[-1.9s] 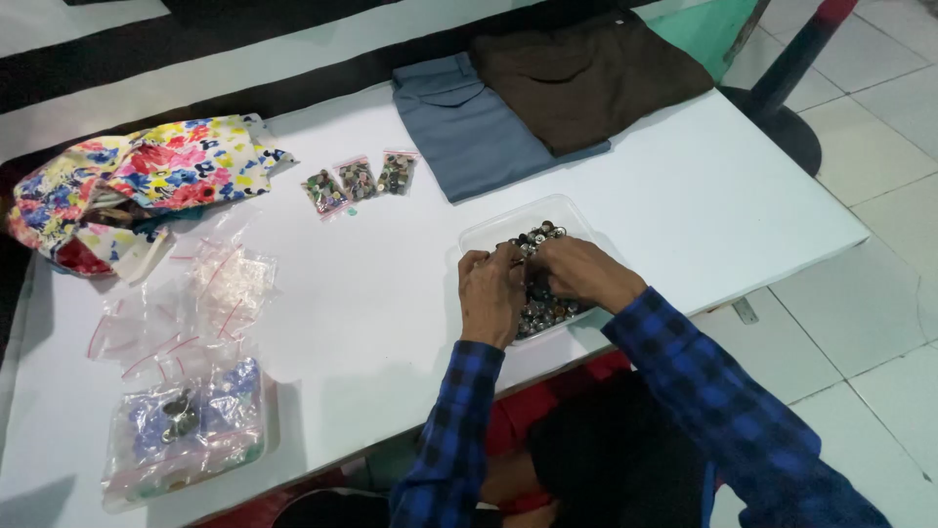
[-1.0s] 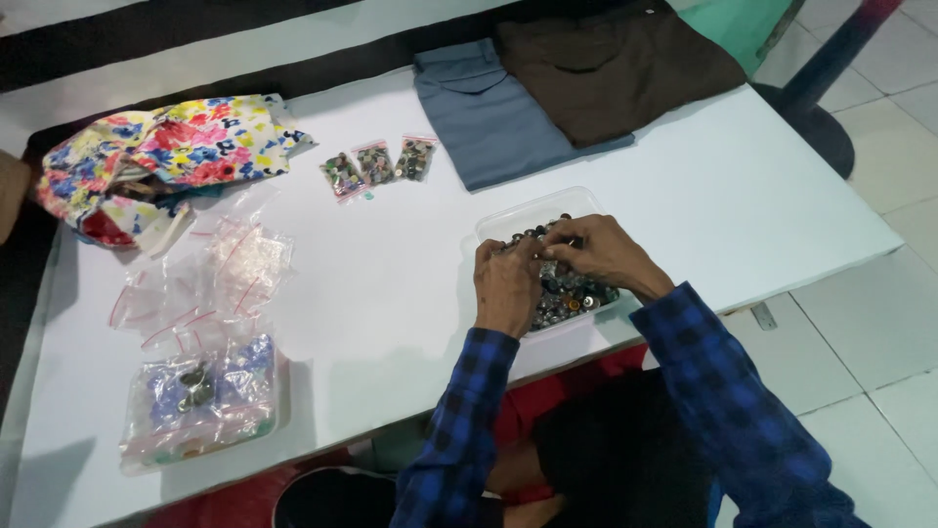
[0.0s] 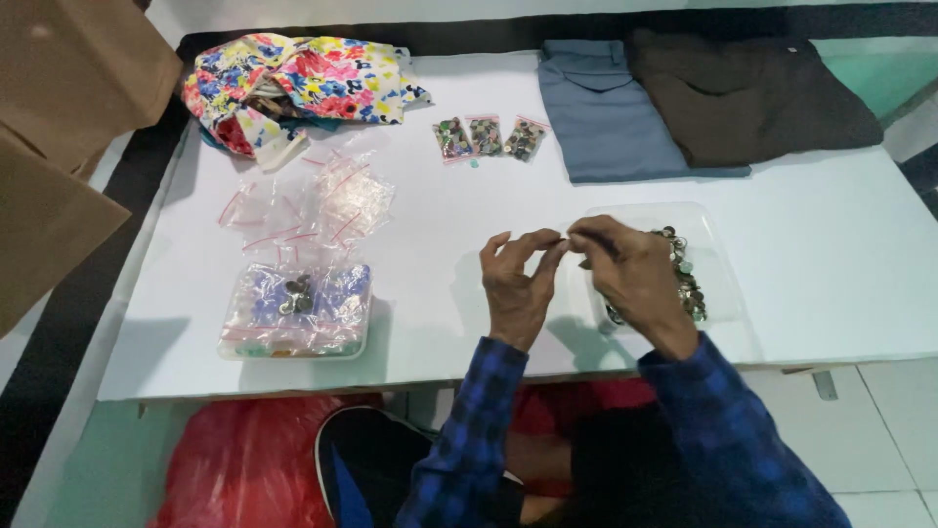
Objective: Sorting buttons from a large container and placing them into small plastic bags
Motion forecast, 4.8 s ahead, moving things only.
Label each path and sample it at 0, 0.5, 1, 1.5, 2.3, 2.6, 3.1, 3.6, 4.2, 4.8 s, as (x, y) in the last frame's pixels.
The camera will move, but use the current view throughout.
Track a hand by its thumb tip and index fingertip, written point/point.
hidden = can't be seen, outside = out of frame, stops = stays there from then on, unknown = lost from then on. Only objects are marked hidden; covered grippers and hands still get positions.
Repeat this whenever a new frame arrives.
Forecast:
dark brown button: (563, 238) (483, 270) stops
dark brown button: (570, 236) (492, 269) (492, 270) (492, 270) stops
left hand: (565, 243)/(559, 241) (486, 271)/(482, 267) (479, 271)/(485, 263) (477, 273)/(485, 267) (476, 273)/(485, 270) (476, 274)/(485, 269) (480, 275)/(488, 270) (485, 280)/(486, 266) (486, 281)/(483, 263) (588, 269)/(595, 251)
right hand: (578, 235)/(567, 229) (495, 272)/(491, 266) (499, 273)/(492, 259) (499, 270)/(492, 261) (497, 269)/(491, 260) (497, 269)/(491, 260) (498, 270)/(494, 259) (497, 273)/(493, 262) (499, 272)/(501, 257) (641, 259)/(638, 255)

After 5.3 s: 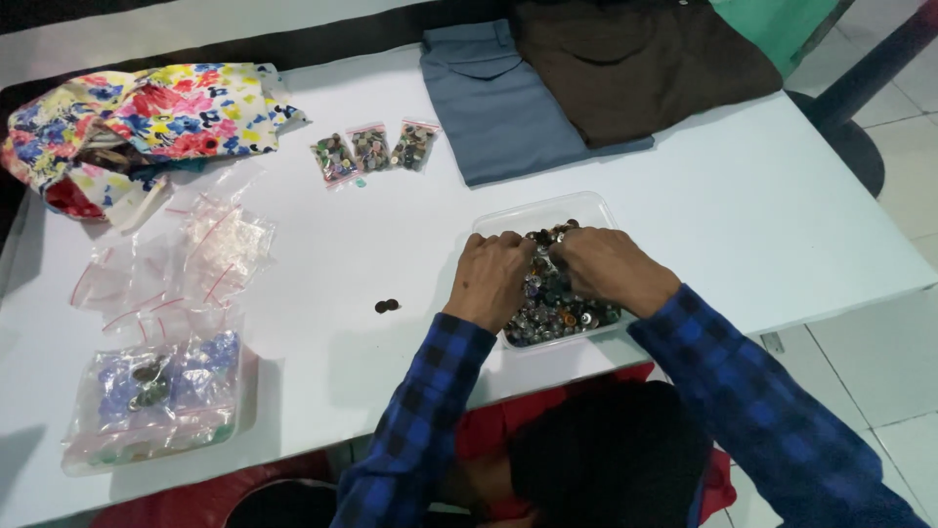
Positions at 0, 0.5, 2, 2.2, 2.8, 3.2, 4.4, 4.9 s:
dark brown button: hidden hidden (520, 221) (515, 224) (528, 234) (427, 287) (377, 318) (382, 319)
dark brown button: hidden hidden hidden hidden (535, 233) (433, 290) (391, 313) (395, 315)
left hand: (511, 282)/(529, 254) (515, 275)/(523, 256) (519, 232)/(523, 223) (510, 237)/(514, 226) (519, 237)/(523, 229) (423, 297)/(415, 292) (371, 326)/(362, 317) (381, 332)/(360, 315)
right hand: (577, 268)/(574, 265) (551, 259)/(545, 253) (550, 244)/(543, 235) (549, 248)/(542, 236) (532, 244)/(521, 229) (434, 300)/(423, 293) (391, 319)/(391, 306) (395, 316)/(397, 296)

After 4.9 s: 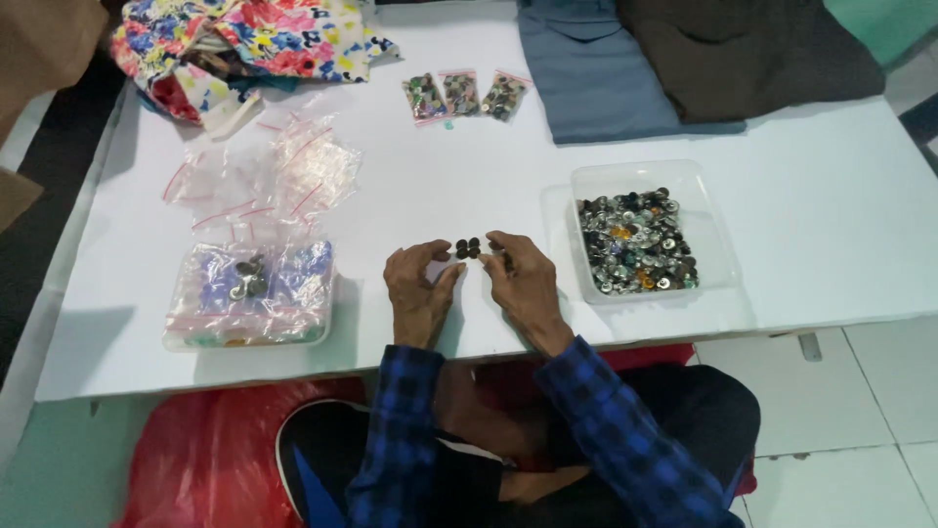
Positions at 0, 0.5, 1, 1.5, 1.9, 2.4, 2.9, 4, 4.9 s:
left hand: (464, 267)/(449, 247) (590, 240)/(599, 224) (630, 230)/(636, 204) (628, 236)/(640, 218) (630, 226)/(645, 218) (624, 222)/(633, 216) (616, 231)/(629, 226) (615, 244)/(628, 239) (618, 245)/(629, 238)
right hand: (485, 252)/(489, 233) (655, 222)/(639, 215) (648, 215)/(642, 214) (653, 223)/(643, 219) (661, 216)/(643, 215) (664, 237)/(636, 234) (653, 227)/(647, 219) (667, 214)/(650, 223) (650, 235)/(643, 225)

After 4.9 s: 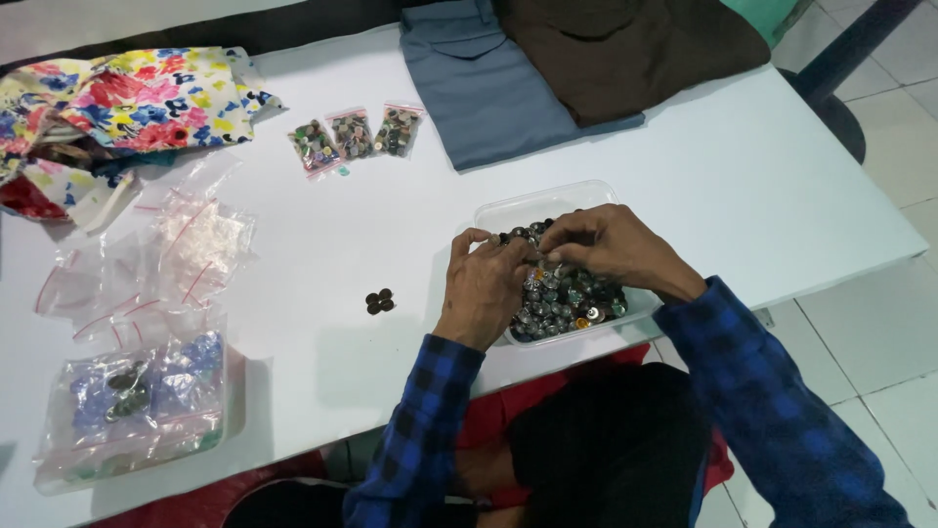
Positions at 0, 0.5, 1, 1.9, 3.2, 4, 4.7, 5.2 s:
dark brown button: hidden (533, 260) (475, 281) (370, 319) (371, 317) (376, 310) (381, 317) (381, 317)
dark brown button: (542, 255) (542, 257) (483, 278) (385, 312) (390, 307) (393, 302) (396, 308) (398, 312)
left hand: (524, 269)/(532, 260) (525, 269)/(529, 259) (523, 264)/(532, 260) (367, 326)/(362, 324) (368, 323)/(353, 301) (373, 321)/(363, 295) (380, 332)/(357, 303) (510, 302)/(514, 297)
right hand: (547, 257)/(538, 247) (546, 262)/(538, 249) (546, 270)/(534, 250) (384, 319)/(380, 316) (387, 317)/(388, 283) (389, 314)/(388, 287) (397, 311)/(400, 282) (564, 267)/(557, 255)

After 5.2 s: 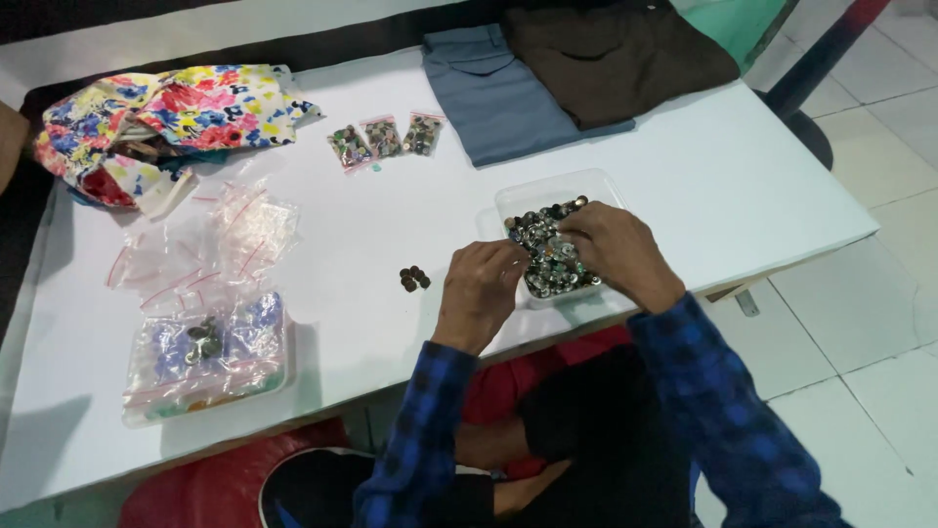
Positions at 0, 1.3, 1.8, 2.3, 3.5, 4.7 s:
left hand: (523, 265)/(526, 260) (524, 238)/(543, 220) (521, 243)/(542, 215) (537, 240)/(545, 231) stops
right hand: (567, 236)/(560, 228) (567, 243)/(558, 237) (565, 249)/(566, 243) (559, 232)/(546, 233) (574, 215)/(560, 208) (575, 230)/(568, 220)

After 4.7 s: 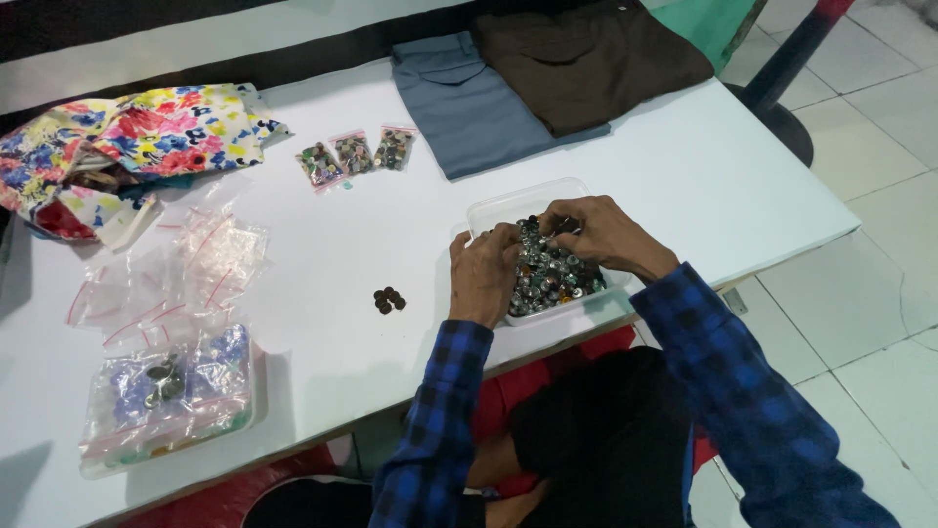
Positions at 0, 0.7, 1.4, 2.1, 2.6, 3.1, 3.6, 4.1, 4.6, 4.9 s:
dark brown button: hidden hidden hidden hidden hidden hidden hidden (501, 232) (382, 323) (387, 320)
dark brown button: hidden hidden hidden hidden hidden hidden hidden (506, 229) (392, 319) (395, 315)
left hand: (517, 248)/(516, 240) (516, 246)/(515, 240) (515, 250)/(514, 242) (517, 248)/(516, 242) (515, 246)/(516, 241) (519, 250)/(520, 242) (521, 246)/(527, 230) (494, 239)/(500, 232) (387, 326)/(382, 321) (389, 328)/(384, 320)
right hand: (551, 243)/(544, 233) (542, 232)/(539, 231) (537, 243)/(540, 235) (546, 218)/(534, 215) (537, 233)/(535, 232) (532, 243)/(521, 240) (534, 242)/(516, 222) (511, 239)/(496, 219) (397, 320)/(393, 311) (405, 315)/(398, 309)

